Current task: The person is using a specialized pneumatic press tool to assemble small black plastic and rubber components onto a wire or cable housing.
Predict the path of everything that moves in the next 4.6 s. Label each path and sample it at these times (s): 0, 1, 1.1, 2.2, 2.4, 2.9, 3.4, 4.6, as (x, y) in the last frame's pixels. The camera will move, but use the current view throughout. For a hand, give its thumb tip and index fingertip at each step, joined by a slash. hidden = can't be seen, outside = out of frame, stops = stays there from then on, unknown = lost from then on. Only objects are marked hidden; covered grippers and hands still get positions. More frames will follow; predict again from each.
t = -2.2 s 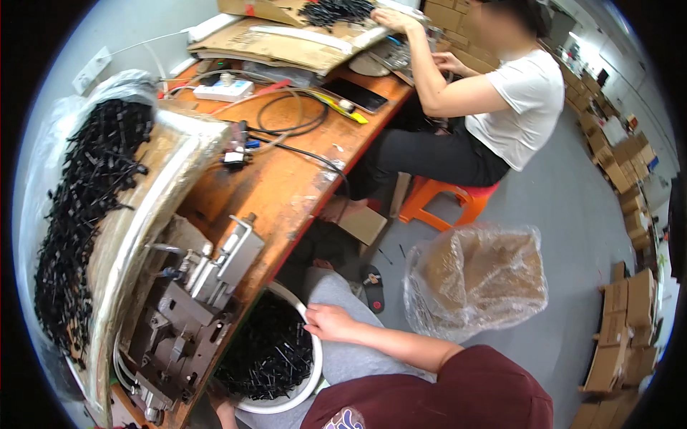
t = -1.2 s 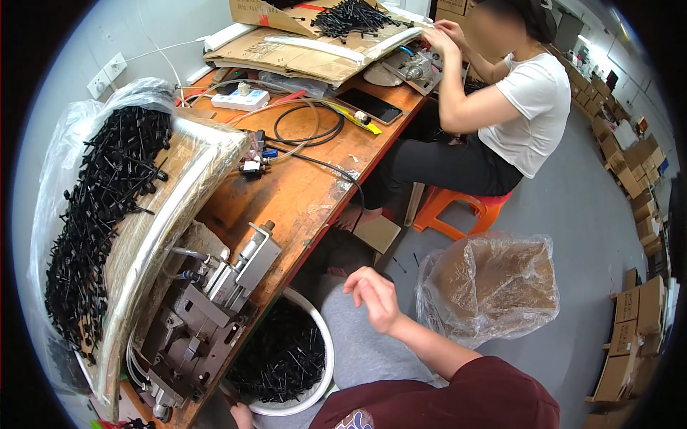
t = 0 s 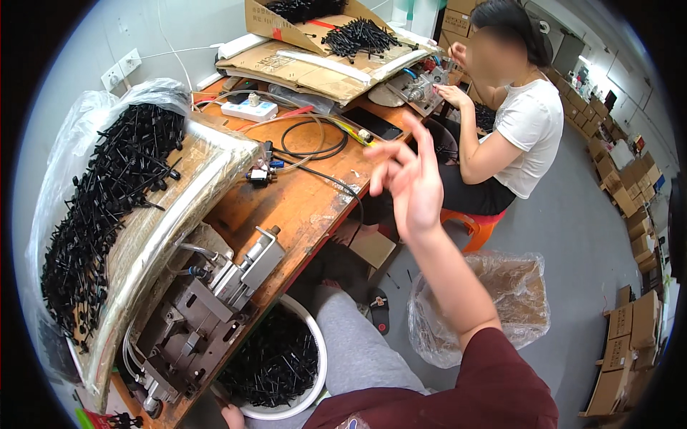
bunch of black plastic wands: hidden hidden hidden hidden hidden (101, 282) (122, 258) (115, 219)
left hand: (224, 399)/(215, 396) (248, 411)/(224, 414) (248, 414)/(225, 417) (245, 422)/(228, 420) (245, 422)/(230, 419) (244, 420)/(230, 416) (244, 420)/(230, 417) (242, 427)/(229, 422)
right hand: (430, 135)/(399, 117) (111, 333)/(104, 317) (104, 339)/(90, 311) (91, 347)/(66, 309) (91, 347)/(76, 306) (104, 288)/(99, 276) (124, 253)/(117, 248) (121, 233)/(117, 219)

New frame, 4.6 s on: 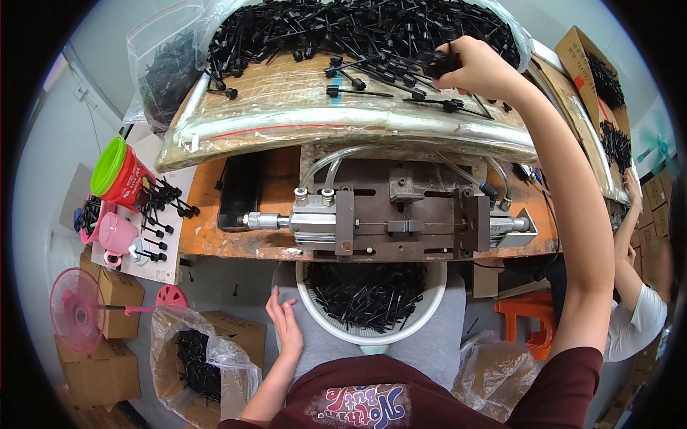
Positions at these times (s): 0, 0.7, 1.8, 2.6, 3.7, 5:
bunch of black plastic wands: (440, 64) (488, 206) (474, 286) (494, 273) (494, 274) (484, 272)
black plastic wand with cap: hidden hidden (425, 292) (407, 219) (408, 237) hidden
left hand: (286, 305)/(275, 288) (403, 271)/(403, 235) (416, 314)/(426, 284) (407, 273)/(408, 256) (410, 297)/(411, 272) (441, 322)/(453, 299)
right hand: (438, 79)/(438, 66) (471, 201)/(454, 203) (443, 285)/(443, 271) (512, 260)/(495, 271) (504, 261)/(486, 256) (477, 260)/(446, 270)

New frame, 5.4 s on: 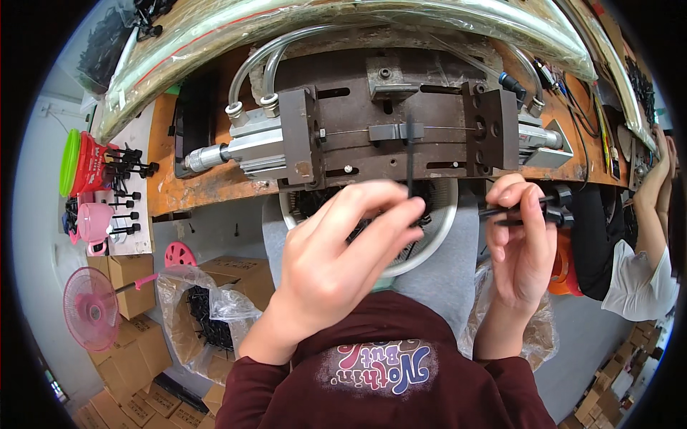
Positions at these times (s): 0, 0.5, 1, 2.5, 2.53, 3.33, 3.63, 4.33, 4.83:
bunch of black plastic wands: (537, 209) (545, 230) (472, 280) (502, 261) (494, 260) hidden hidden hidden hidden
black plastic wand with cap: (410, 161) (395, 125) (397, 146) hidden hidden hidden hidden hidden hidden
black plastic wand with cap: hidden hidden hidden hidden hidden (534, 242) (524, 247) (409, 146) (400, 130)
left hand: (409, 239)/(415, 208) (404, 199)/(403, 175) (449, 296)/(459, 249) (413, 227)/(415, 198) (428, 253)/(430, 221) (395, 209)/(400, 185) (398, 201)/(401, 176) outside (273, 54)/(264, 3)
right hand: (533, 187)/(500, 196) (511, 217)/(522, 204) (458, 219)/(458, 185) (488, 208)/(495, 182) (479, 210)/(485, 181) (482, 219)/(508, 205) (494, 211)/(492, 193) (408, 210)/(415, 188) (401, 203)/(405, 178)

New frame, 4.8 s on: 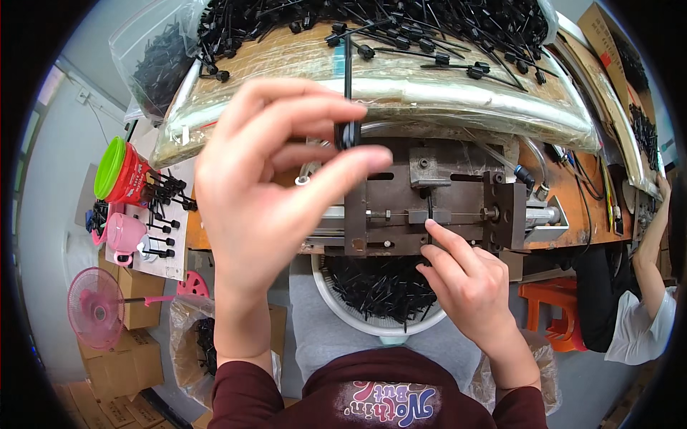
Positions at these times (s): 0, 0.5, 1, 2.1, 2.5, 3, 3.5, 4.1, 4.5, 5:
black plastic wand with cap: (348, 97) (416, 200) (420, 211) (434, 230) hidden hidden hidden hidden hidden hidden
bunch of black plastic wands: hidden (354, 39) (409, 45) (489, 226) (523, 254) (514, 265) (506, 262) (521, 262) (510, 267) (491, 271)
black plastic wand with cap: hidden hidden hidden hidden hidden hidden (471, 293) (428, 210) (431, 221) (387, 325)
left hand: (352, 153)/(351, 108) (411, 279)/(417, 254) (422, 281)/(426, 263) (438, 299)/(449, 269) (422, 279)/(426, 260) (429, 277)/(437, 253) (440, 342)/(454, 323) (426, 270)/(429, 253) (430, 270)/(431, 257) (439, 346)/(437, 301)
right hand: (426, 272)/(432, 253) (350, 42)/(360, 18) (420, 58)/(418, 41) (485, 213)/(474, 209) (522, 241)/(516, 243) (499, 269)/(509, 259) (509, 254)/(495, 250) (550, 238)/(526, 256) (532, 243)/(509, 254) (496, 251)/(473, 263)

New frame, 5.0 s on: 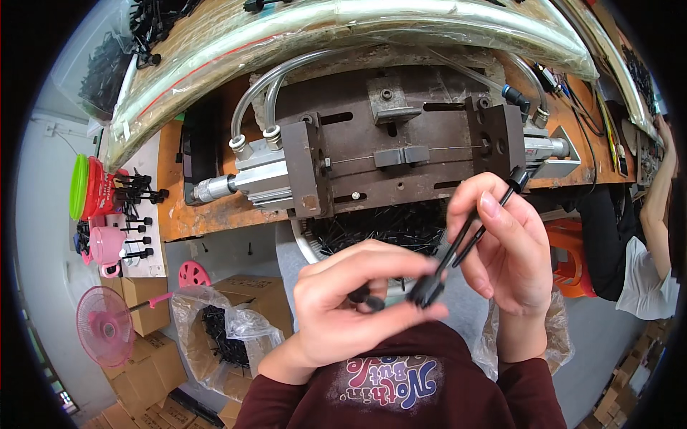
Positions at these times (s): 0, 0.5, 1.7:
black plastic wand with cap: (365, 297) (332, 282) (401, 291)
black plastic wand with cap: (445, 263) (441, 257) (405, 166)
left hand: (432, 317)/(424, 262) (412, 305)/(400, 250) (408, 248)/(405, 221)
right hand: (493, 193)/(464, 210) (469, 219)/(456, 212) (447, 231)/(460, 208)

